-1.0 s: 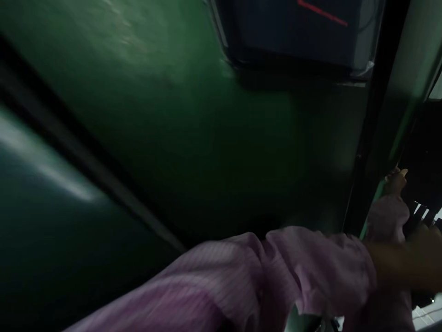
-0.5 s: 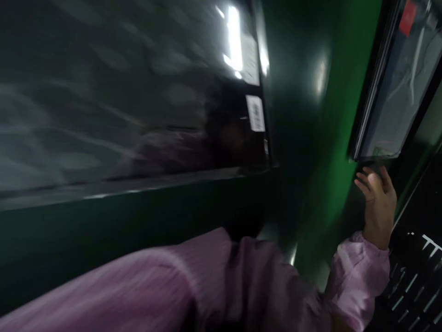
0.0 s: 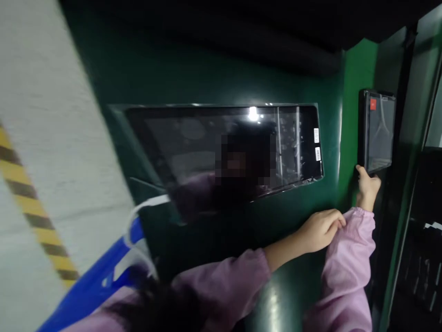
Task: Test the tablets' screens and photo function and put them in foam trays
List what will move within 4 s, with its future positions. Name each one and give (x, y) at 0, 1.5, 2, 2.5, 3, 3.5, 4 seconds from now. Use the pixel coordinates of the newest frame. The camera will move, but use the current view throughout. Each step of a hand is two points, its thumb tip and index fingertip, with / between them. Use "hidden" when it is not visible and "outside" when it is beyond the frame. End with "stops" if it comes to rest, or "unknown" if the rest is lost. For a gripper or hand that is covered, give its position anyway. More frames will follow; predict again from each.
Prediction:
black tablet with white label: (378, 131) (296, 294) stops
right hand: (360, 165)/(364, 171) (293, 315)/(296, 295) outside/(313, 329) outside/(290, 323) outside/(310, 310) outside/(322, 312) outside/(326, 301)

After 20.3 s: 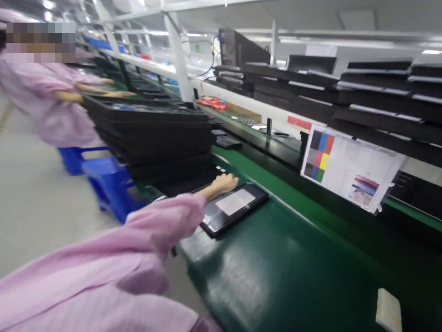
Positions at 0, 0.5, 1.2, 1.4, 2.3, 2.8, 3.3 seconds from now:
black tablet with white label: hidden (242, 222) (287, 259) (288, 259) (290, 255) (287, 253) (292, 234)

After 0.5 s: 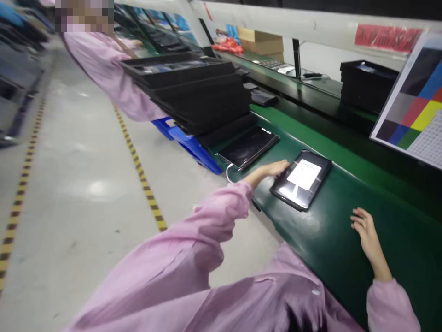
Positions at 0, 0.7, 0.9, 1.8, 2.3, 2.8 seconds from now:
black tablet with white label: (302, 180) (351, 216) (352, 216) (354, 213) (352, 212) (367, 204)
left hand: (302, 172)/(300, 172) (344, 173)/(343, 179) (345, 175)/(342, 181) (345, 174)/(346, 178) (343, 173)/(347, 177) (346, 159)/(353, 164)
right hand: (357, 220)/(359, 210) (356, 218)/(385, 208) (359, 216)/(384, 207) (361, 219)/(386, 206) (347, 232)/(379, 213) (393, 219)/(389, 207)

